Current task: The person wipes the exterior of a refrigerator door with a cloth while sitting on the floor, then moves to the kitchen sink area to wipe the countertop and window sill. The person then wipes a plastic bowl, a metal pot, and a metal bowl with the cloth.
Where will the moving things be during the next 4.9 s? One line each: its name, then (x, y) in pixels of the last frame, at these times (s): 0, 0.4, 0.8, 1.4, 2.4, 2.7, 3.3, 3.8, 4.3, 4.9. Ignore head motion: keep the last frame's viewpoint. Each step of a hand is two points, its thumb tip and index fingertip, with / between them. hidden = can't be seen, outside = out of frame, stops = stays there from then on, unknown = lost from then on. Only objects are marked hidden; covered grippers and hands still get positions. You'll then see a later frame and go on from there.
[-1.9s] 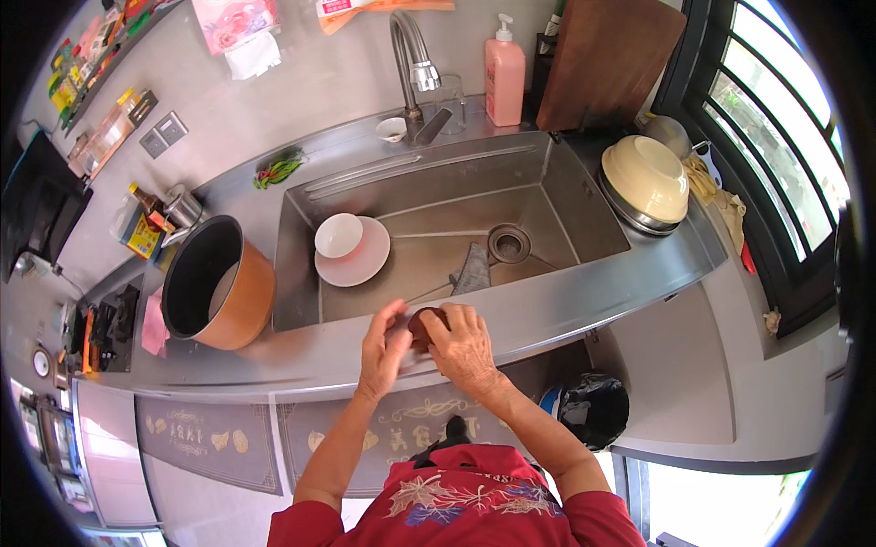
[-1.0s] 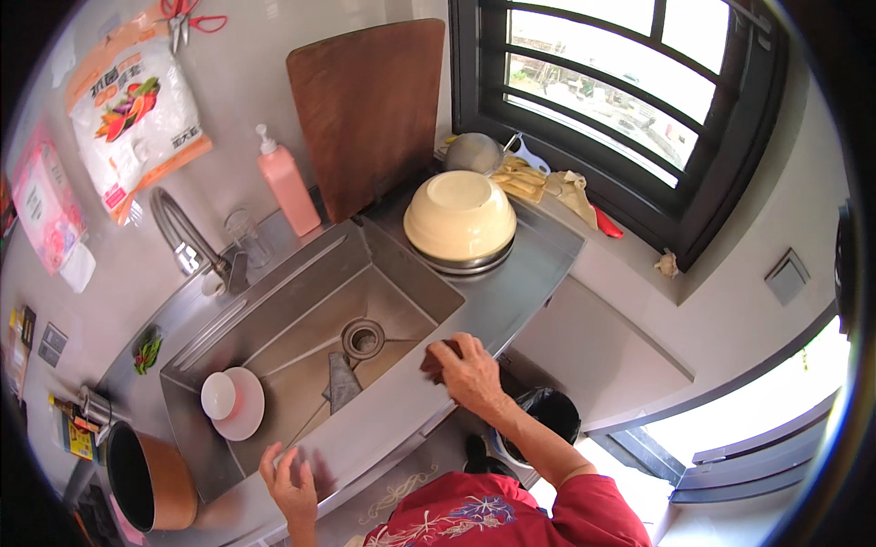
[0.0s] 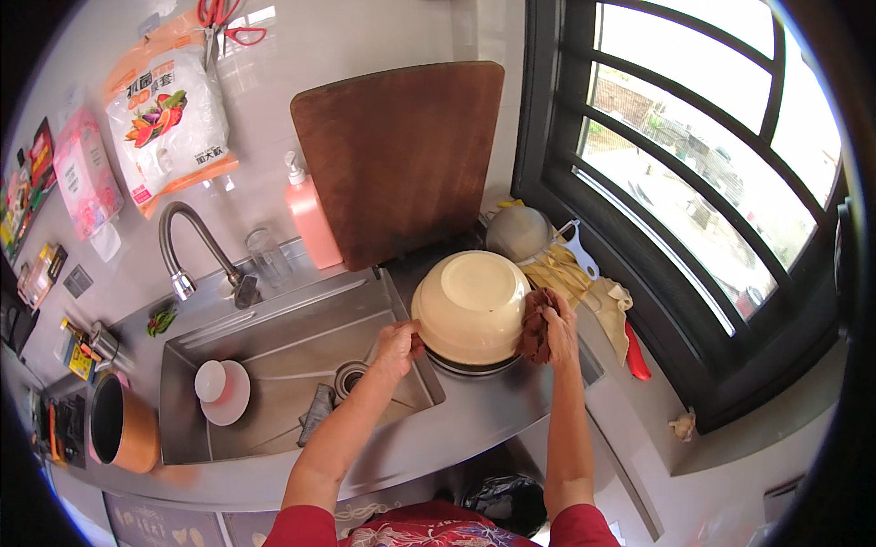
brown cloth: (538, 324) (534, 332) (529, 336) (522, 348) (207, 423) (248, 373) (216, 453) (238, 424) (264, 405) (247, 477)
cream-yellow bowl: (472, 305) (469, 305) (468, 307) (432, 324) (265, 378) (244, 429) (247, 406) (248, 453) (239, 453) (252, 423)
left hand: (416, 321)/(418, 321) (415, 317)/(417, 315) (411, 323)/(415, 316) (358, 315)/(387, 304) (262, 454)/(255, 446) (227, 483)/(224, 465) (200, 446)/(214, 409) (241, 492)/(238, 478) (215, 497)/(219, 473) (228, 440)/(249, 430)
right hand: (546, 308)/(541, 289) (545, 314)/(541, 298) (540, 319)/(539, 301) (536, 327)/(538, 305) (223, 449)/(199, 436) (253, 372)/(239, 357) (225, 474)/(205, 465) (242, 428)/(221, 419) (281, 405)/(255, 387) (255, 490)/(239, 485)

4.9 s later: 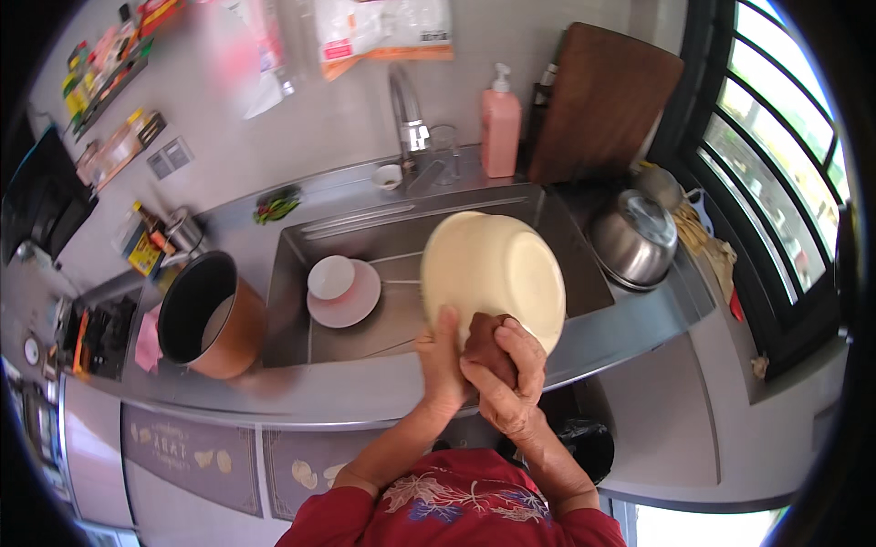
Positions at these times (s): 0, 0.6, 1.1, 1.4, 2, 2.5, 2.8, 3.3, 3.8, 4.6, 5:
brown cloth: (487, 347) (430, 334) (499, 309) (446, 308) (544, 316) (611, 319) (459, 358) (509, 364) (552, 319) (429, 375) (425, 376)
cream-yellow bowl: (493, 287) (468, 269) (452, 294) (492, 269) (447, 289) (499, 260) (463, 286) (445, 295) (449, 305) (150, 303) (179, 305)
left hand: (441, 314)/(458, 305) (409, 317)/(450, 301) (367, 317)/(403, 287) (424, 345)/(437, 348) (353, 328)/(381, 295) (395, 320)/(398, 298) (368, 353)/(391, 314) (422, 375)/(421, 344) (443, 391)/(442, 359) (154, 359)/(157, 350) (164, 347)/(159, 345)
right hand: (485, 367)/(482, 357) (438, 369)/(416, 357) (507, 332)/(495, 317) (460, 336)/(433, 319) (549, 291)/(543, 268) (619, 285)/(608, 249) (480, 376)/(479, 360) (518, 360)/(518, 348) (503, 296)/(490, 271) (416, 386)/(378, 360) (404, 371)/(373, 347)

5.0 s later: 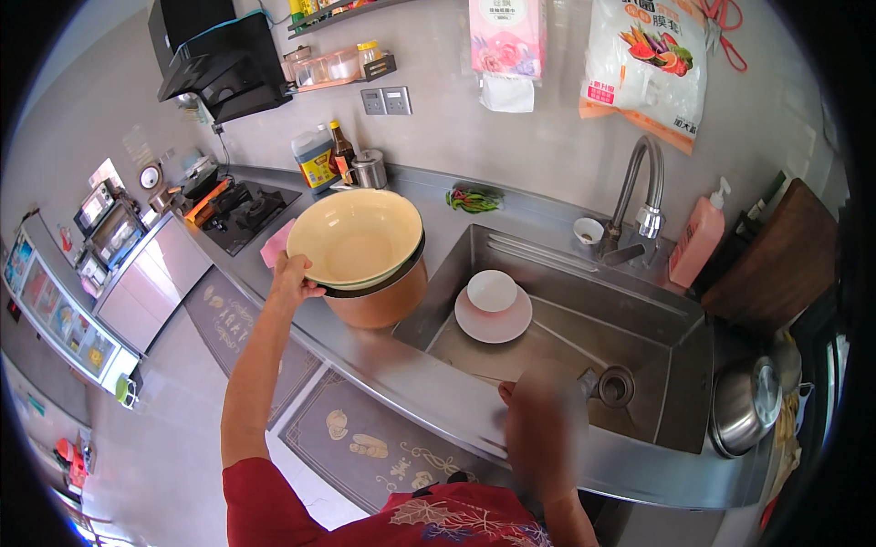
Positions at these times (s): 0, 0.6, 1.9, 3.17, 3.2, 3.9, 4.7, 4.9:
brown cloth: (542, 432) (531, 432) (766, 476) (764, 452) (761, 452) (686, 425) (632, 369) (636, 370)
large stainless steel bowl: (746, 405) (746, 405) (746, 405) (761, 379) (759, 381) (701, 376) (659, 353) (662, 353)
left hand: (309, 261)/(303, 255) (311, 266)/(303, 260) (692, 384)/(687, 384) (721, 350)/(726, 351) (720, 349)/(727, 351) (625, 364)/(645, 344) (619, 343)/(622, 333) (625, 344)/(627, 337)
right hand: (526, 418)/(518, 384) (515, 420)/(508, 392) (760, 463)/(786, 436) (769, 436)/(788, 415) (763, 434)/(784, 414) (689, 390)/(711, 361) (780, 422)/(787, 409) (781, 422)/(786, 412)

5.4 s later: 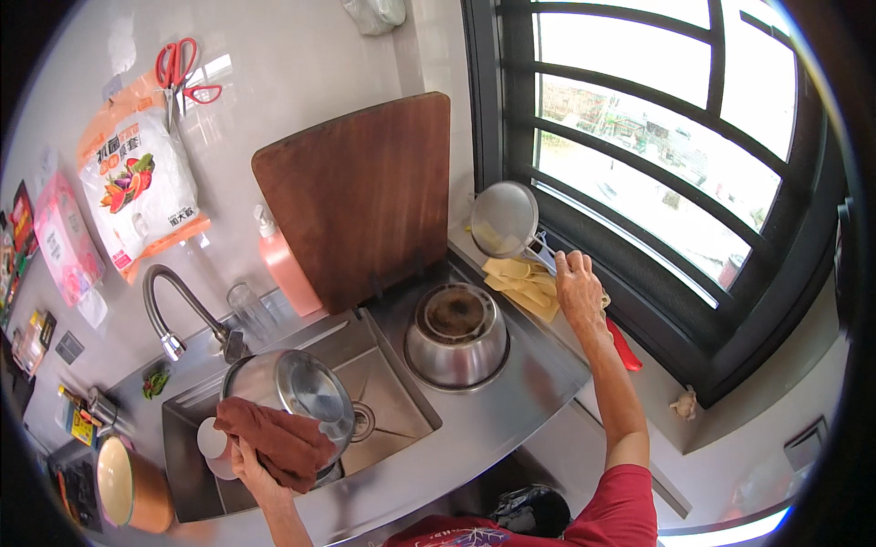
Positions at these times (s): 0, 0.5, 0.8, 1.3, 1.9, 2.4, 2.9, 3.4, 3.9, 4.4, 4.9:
brown cloth: (278, 440) (281, 448) (281, 450) (286, 448) (283, 421) (301, 371) (259, 441) (323, 405) (226, 491) (270, 434) (262, 456)
large stainless steel bowl: (290, 408) (296, 411) (294, 415) (300, 416) (293, 390) (290, 429) (267, 451) (251, 467) (239, 447) (266, 474) (271, 476)
metal mesh strainer: (504, 219) (489, 231) (482, 238) stops
left hand: (239, 436)/(246, 423) (243, 444)/(249, 429) (243, 449)/(249, 435) (251, 446)/(257, 432) (283, 434)/(293, 426) (305, 473)/(297, 468) (285, 487)/(279, 485) (248, 515)/(241, 502) (215, 485)/(217, 468) (260, 516)/(256, 507) (261, 511)/(254, 503)
right hand: (561, 274)/(560, 256) (535, 267)/(538, 261) (533, 272)/(535, 263) (532, 279)/(526, 258) (304, 453)/(280, 429) (277, 343)/(274, 334) (264, 448)/(259, 414) (312, 391)/(295, 368) (248, 503)/(233, 489) (256, 411)/(250, 392) (265, 430)/(243, 410)

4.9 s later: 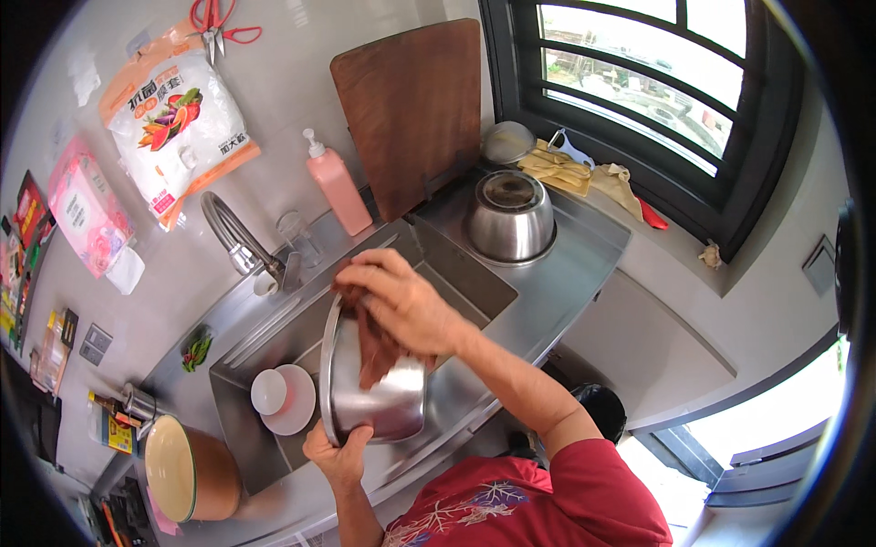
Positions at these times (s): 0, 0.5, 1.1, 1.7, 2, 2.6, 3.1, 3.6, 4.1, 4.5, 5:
brown cloth: (372, 335) (454, 335) (341, 393) (447, 353) (468, 326) (379, 331) (478, 290) (468, 293) (329, 273) (389, 362) (395, 383)
large stainless steel bowl: (372, 372) (356, 349) (368, 320) (355, 337) (374, 351) (368, 365) (384, 326) (379, 354) (370, 350) (342, 331) (350, 321)
left hand: (364, 423)/(352, 418) (300, 412)/(300, 381) (303, 383)/(343, 375) (285, 391)/(306, 358) (295, 411)/(314, 376) (385, 417)/(379, 425) (370, 407)/(314, 388) (338, 408)/(352, 390) (327, 410)/(332, 387) (304, 390)/(310, 371) (303, 364)/(317, 345)
right hand: (373, 304)/(349, 283) (439, 307)/(430, 300) (372, 423)/(349, 413) (439, 339)/(456, 313) (459, 329)/(464, 305) (379, 369)/(376, 306) (464, 309)/(459, 253) (454, 307)/(453, 274) (365, 305)/(343, 296) (394, 365)/(389, 351) (411, 403)/(386, 387)

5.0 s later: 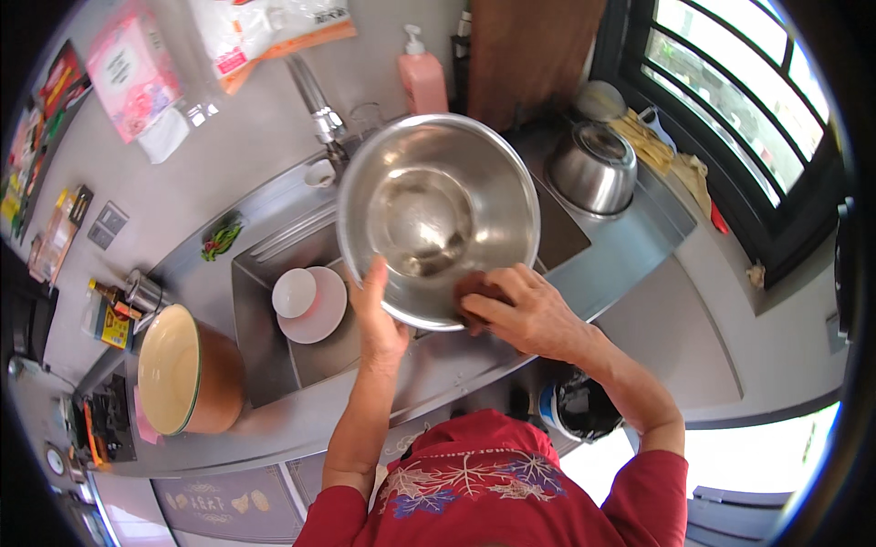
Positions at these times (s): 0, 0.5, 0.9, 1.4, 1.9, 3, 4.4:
brown cloth: (479, 298) (391, 269) (464, 314) (469, 339) (460, 313) (559, 173) (520, 309)
large stainless steel bowl: (438, 222) (464, 224) (398, 240) (344, 244) (346, 299) (513, 265) (125, 355)
left hand: (375, 257)/(388, 242) (365, 279)/(400, 247) (330, 301)/(343, 274) (264, 340)/(280, 301) (289, 368)/(305, 337) (449, 340)/(465, 311) (128, 417)/(132, 417)
right hand: (489, 324)/(471, 299) (410, 273)/(396, 242) (490, 329)/(471, 311) (464, 328)/(447, 310) (474, 333)/(460, 320) (564, 190)/(550, 171) (525, 297)/(510, 284)

